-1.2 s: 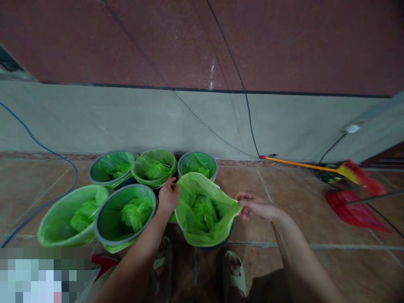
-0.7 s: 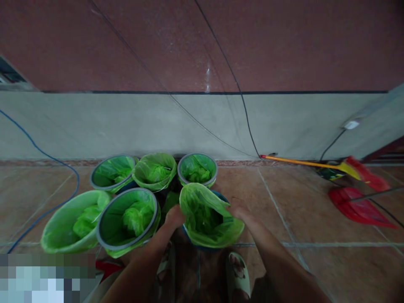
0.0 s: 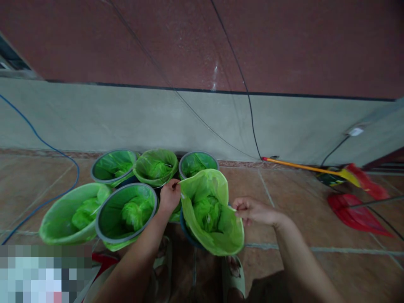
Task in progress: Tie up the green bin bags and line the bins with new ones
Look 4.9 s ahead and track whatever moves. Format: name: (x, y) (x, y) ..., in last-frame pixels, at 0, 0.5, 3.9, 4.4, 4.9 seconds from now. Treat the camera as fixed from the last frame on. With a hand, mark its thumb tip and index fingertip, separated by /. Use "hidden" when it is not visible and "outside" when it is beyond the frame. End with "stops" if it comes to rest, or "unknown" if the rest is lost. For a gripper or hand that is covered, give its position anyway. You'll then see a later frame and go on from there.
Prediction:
filled green drawstring bin bag: (211, 213) (206, 218) (209, 212) (207, 215) (208, 221)
left hand: (178, 186)/(181, 185) (189, 203)/(179, 198) (185, 212)/(183, 209) (173, 217)/(174, 213) (192, 197)/(187, 191)
right hand: (233, 217)/(235, 214) (223, 209)/(230, 215) (231, 219)/(227, 205) (239, 227)/(231, 218) (225, 202)/(226, 203)

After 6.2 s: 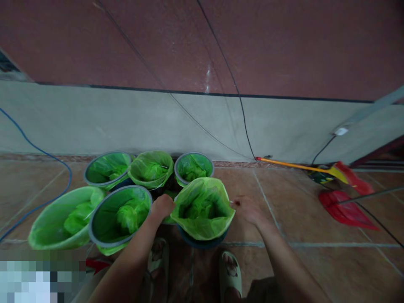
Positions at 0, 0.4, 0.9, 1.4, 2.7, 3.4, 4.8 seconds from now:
filled green drawstring bin bag: (203, 210) (202, 210) (202, 218) (198, 221) stops
right hand: (232, 206)/(231, 210) (227, 205)/(227, 211) (231, 182)/(228, 184) (209, 191)/(206, 176) (207, 196)/(205, 200) (208, 201)/(200, 193) (206, 200)/(204, 200)

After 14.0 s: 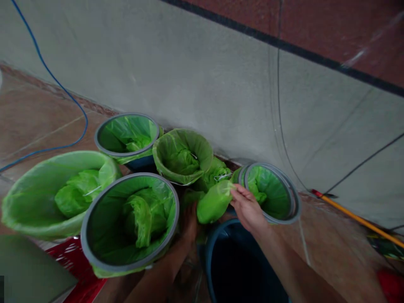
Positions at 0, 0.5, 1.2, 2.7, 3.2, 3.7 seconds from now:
empty green bin bag: (213, 203) (223, 201) (202, 246) hidden hidden outside
right hand: (230, 190)/(227, 190) (237, 193)/(229, 191) (204, 220)/(201, 199) unknown

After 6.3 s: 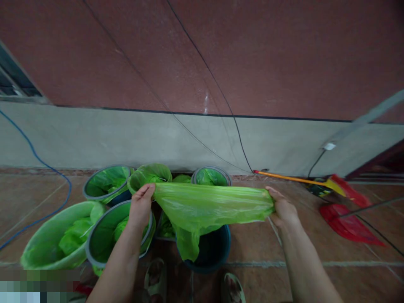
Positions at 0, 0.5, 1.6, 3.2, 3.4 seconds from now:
empty green bin bag: (207, 210) (196, 208) (211, 221) (226, 215) (219, 217)
left hand: (157, 186)/(157, 188) (144, 183)/(143, 184) (183, 187)/(187, 186) (162, 184)/(164, 193) (155, 181)/(159, 193)
right hand: (267, 190)/(266, 188) (261, 190)/(262, 185) (229, 197)/(228, 185) unknown

